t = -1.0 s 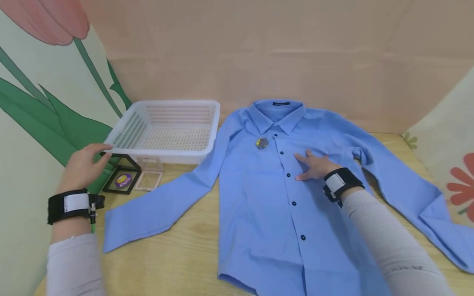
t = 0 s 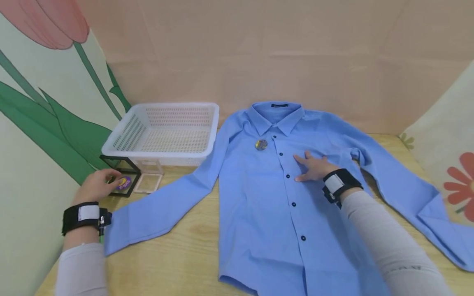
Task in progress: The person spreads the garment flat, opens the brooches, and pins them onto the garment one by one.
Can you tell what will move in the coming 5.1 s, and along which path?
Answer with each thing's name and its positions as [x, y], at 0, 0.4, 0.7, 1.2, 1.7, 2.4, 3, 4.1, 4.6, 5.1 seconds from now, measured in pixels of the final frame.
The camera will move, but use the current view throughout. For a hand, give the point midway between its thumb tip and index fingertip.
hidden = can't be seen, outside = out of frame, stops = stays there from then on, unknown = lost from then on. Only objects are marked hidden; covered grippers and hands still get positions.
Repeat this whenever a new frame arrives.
round purple and yellow brooch: [124, 183] [125, 182] [124, 182] [124, 182] [123, 183] [121, 185] [120, 180] [135, 171] [146, 164] [164, 160]
left hand: [134, 177] [136, 179] [138, 180] [137, 181] [137, 182] [136, 183] [135, 179] [149, 169] [161, 162] [179, 160]

